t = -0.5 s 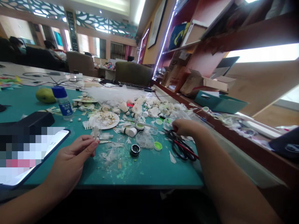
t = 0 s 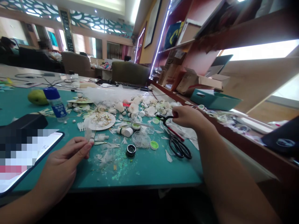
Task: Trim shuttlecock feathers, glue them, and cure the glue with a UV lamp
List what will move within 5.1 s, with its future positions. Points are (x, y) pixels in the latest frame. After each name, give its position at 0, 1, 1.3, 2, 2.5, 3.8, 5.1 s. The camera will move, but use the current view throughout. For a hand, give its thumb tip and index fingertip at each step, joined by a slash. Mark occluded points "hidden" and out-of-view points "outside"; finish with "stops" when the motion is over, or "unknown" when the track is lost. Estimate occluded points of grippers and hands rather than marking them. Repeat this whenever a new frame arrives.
small white feather piece: (89, 135) (89, 135) (90, 136) (94, 137) stops
red-handled pliers: (171, 129) (181, 143) (180, 152) (177, 146) stops
thin metal tweezers: hidden hidden hidden hidden hidden (219, 178) (111, 154)
left hand: (94, 144)/(90, 153) (95, 145)/(93, 151) (93, 144)/(93, 152) (95, 146)/(95, 152) (95, 146)/(95, 152) (96, 147)/(98, 148) (95, 143)/(98, 149)
right hand: (176, 120)/(177, 119) (176, 135)/(176, 133) (170, 150)/(173, 148) (190, 140)/(192, 139) (192, 144)/(194, 144) (219, 184)/(215, 169) (117, 157)/(115, 150)

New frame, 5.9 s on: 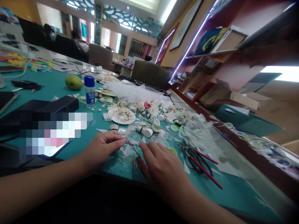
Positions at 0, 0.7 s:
left hand: (127, 139)/(128, 144) (124, 138)/(120, 146)

